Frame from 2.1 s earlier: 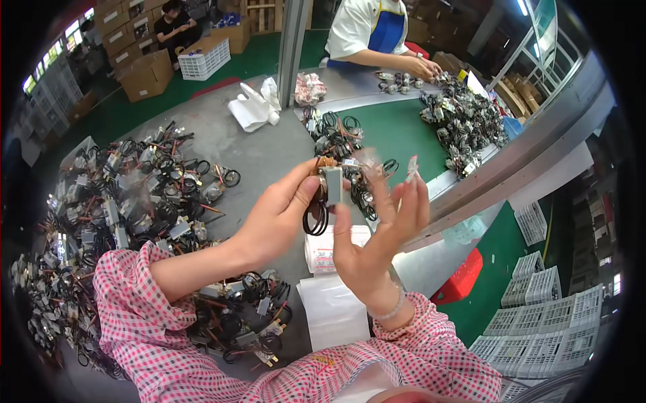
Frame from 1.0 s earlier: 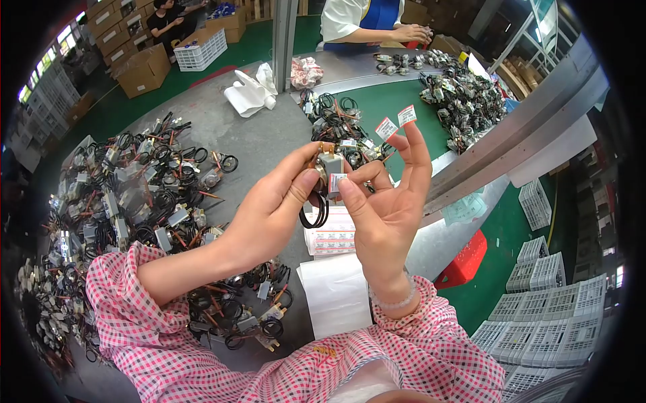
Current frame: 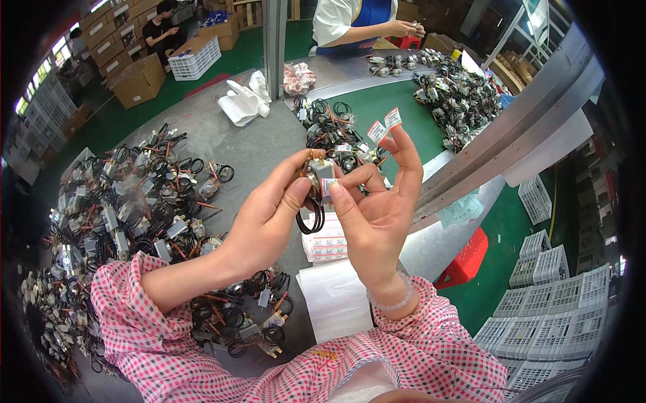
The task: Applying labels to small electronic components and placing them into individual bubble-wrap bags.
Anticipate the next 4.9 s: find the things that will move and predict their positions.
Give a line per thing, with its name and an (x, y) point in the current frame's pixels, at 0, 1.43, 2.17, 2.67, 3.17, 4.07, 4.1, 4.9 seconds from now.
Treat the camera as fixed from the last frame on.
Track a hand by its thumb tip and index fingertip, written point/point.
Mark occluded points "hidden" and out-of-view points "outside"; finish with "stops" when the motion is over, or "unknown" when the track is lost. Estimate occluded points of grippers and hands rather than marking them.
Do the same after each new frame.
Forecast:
grey component with coiled black cable: (319, 184) (308, 183) (297, 150) (356, 129) (365, 109) hidden hidden hidden
small red-and-white label: (328, 186) (316, 184) (302, 144) (360, 124) hidden hidden hidden hidden
small red-and-white label: (376, 132) (372, 148) (454, 174) (533, 262) (544, 272) (445, 229) (443, 227) (381, 193)
small red-and-white label: (393, 118) (387, 157) (493, 145) (562, 206) (566, 218) (473, 184) (470, 185) (412, 157)
left hand: (306, 179)/(315, 155) (298, 185)/(303, 158) (290, 134)/(309, 129) (354, 115)/(362, 113) (371, 118)/(373, 102) (209, 167)/(206, 162) (215, 170)/(209, 165) (308, 168)/(319, 157)
right hand: (333, 190)/(398, 127) (328, 195)/(386, 160) (516, 249)/(481, 144) (569, 285)/(541, 192) (544, 307)/(537, 215) (521, 302)/(466, 179) (514, 297)/(464, 183) (387, 200)/(410, 165)

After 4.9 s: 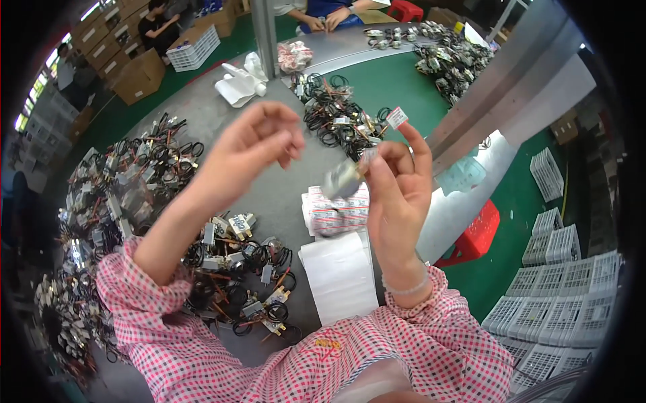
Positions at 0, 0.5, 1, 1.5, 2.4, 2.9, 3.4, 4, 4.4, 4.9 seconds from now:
grey component with coiled black cable: (343, 183) hidden hidden hidden hidden (289, 160) (270, 136) (274, 176) (267, 168) (268, 169)
small red-and-white label: (367, 157) (320, 155) (278, 159) (284, 158) (255, 191) (300, 139) (324, 81) (297, 160) (280, 169) (278, 179)
small red-and-white label: (397, 118) (348, 95) (310, 107) (311, 115) (268, 147) (326, 93) (381, 68) (362, 77) (336, 80) (331, 89)
left hand: (288, 137)/(300, 125) (317, 228)/(323, 219) (435, 246)/(432, 237) (402, 248)/(398, 241) (410, 237)/(416, 226) (293, 178)/(283, 117) (271, 156)/(257, 96) (276, 198)/(277, 134) (253, 168)/(265, 121) (254, 185)/(269, 122)
right hand: (373, 163)/(397, 127) (329, 154)/(358, 101) (287, 164)/(315, 113) (290, 159)/(315, 120) (264, 189)/(278, 148) (313, 144)/(331, 98) (289, 156)/(383, 76) (314, 174)/(375, 83) (294, 177)/(350, 85) (293, 186)/(347, 88)

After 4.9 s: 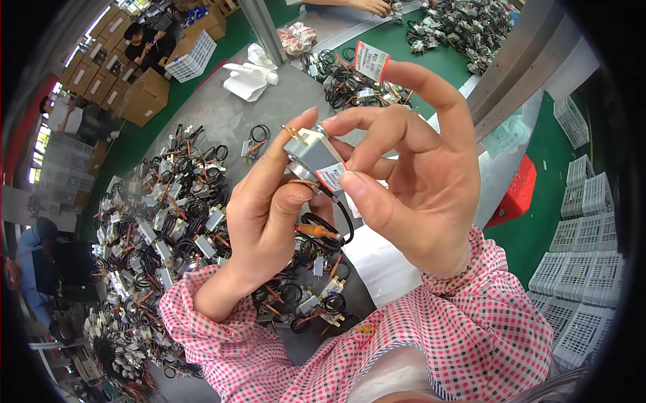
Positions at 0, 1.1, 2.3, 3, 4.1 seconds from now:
grey component with coiled black cable: hidden hidden hidden (257, 142) (391, 143)
small red-and-white label: (371, 61) (359, 69) hidden (513, 173) (426, 140)
left hand: (304, 188)/(302, 111) (309, 181)/(305, 113) (371, 82)/(383, 70) (254, 157)/(256, 148) (380, 165)/(354, 101)
right hand: (351, 182)/(387, 58) (349, 176)/(376, 65) unknown

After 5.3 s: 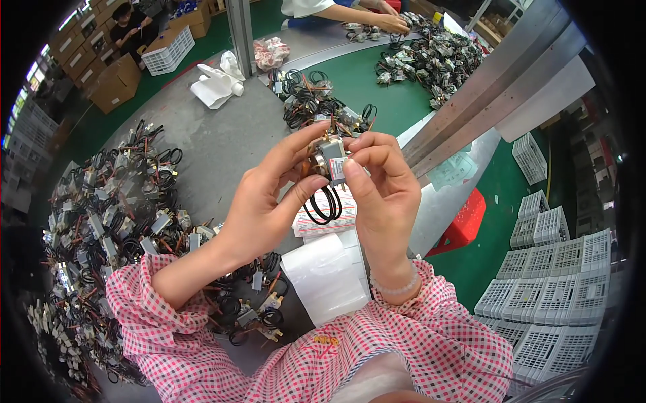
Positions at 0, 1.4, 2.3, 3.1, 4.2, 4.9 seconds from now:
grey component with coiled black cable: (329, 166) (329, 166) (331, 164) (329, 164) (315, 158) (294, 154)
small red-and-white label: (337, 167) (335, 169) (338, 169) (334, 169) (320, 160) hidden
left hand: (322, 182)/(322, 123) (320, 183)/(321, 127) (322, 184)/(324, 127) (320, 182)/(323, 126) (312, 175)/(309, 130) (298, 161)/(292, 129)
right hand: (347, 165)/(352, 162) (342, 168)/(348, 163) (345, 170)/(350, 164) (343, 168)/(350, 165) (330, 163)/(336, 156) (310, 181)/(310, 138)

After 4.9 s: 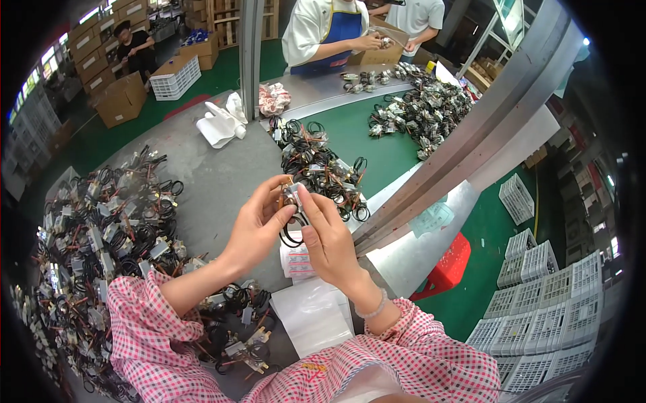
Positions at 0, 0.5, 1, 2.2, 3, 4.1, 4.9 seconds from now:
grey component with coiled black cable: (292, 203) (270, 194) (359, 177) (346, 141) stops
folded strip of red-and-white label sheets: (309, 292) (309, 292) (309, 292) (319, 260) (321, 238) (308, 245) (303, 242)
left hand: (292, 208)/(289, 178) (272, 191)/(267, 170) (355, 158)/(345, 157) (290, 225)/(290, 219) (291, 240)/(290, 217) (292, 225)/(295, 221) (281, 207)/(292, 216)
right hand: (303, 227)/(305, 188) (290, 247)/(298, 204) (296, 259)/(294, 239) (346, 308)/(348, 261) (336, 232)/(346, 210) (314, 221)/(307, 208) (304, 211)/(300, 204)

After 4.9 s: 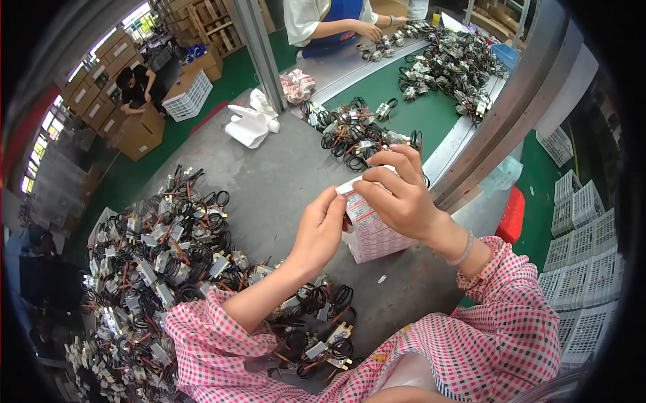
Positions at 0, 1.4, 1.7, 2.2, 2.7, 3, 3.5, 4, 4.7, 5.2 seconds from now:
folded strip of red-and-white label sheets: (373, 224) (376, 233) (380, 226) (377, 224) (366, 215) (390, 244) (392, 249) (405, 246) (390, 229) (387, 227)
small red-and-white label: hidden hidden hidden hidden hidden hidden hidden hidden (445, 150) (432, 155)
left hand: (342, 192)/(355, 199) (352, 200)/(354, 207) (357, 201)/(358, 203) (350, 200)/(355, 195) (434, 250)/(457, 221) (543, 388)/(544, 387) (519, 155)/(587, 129) (428, 267)/(477, 253) (365, 243)/(378, 188) (359, 213)/(352, 208)
right hand: (368, 190)/(363, 183) (370, 197)/(358, 186) (378, 190)/(371, 185) (384, 193)/(378, 176) (415, 201)/(430, 150) (420, 228)/(434, 181) (430, 234)/(451, 211) (424, 231)/(456, 189) (416, 211)/(450, 152) (400, 215)/(436, 157)

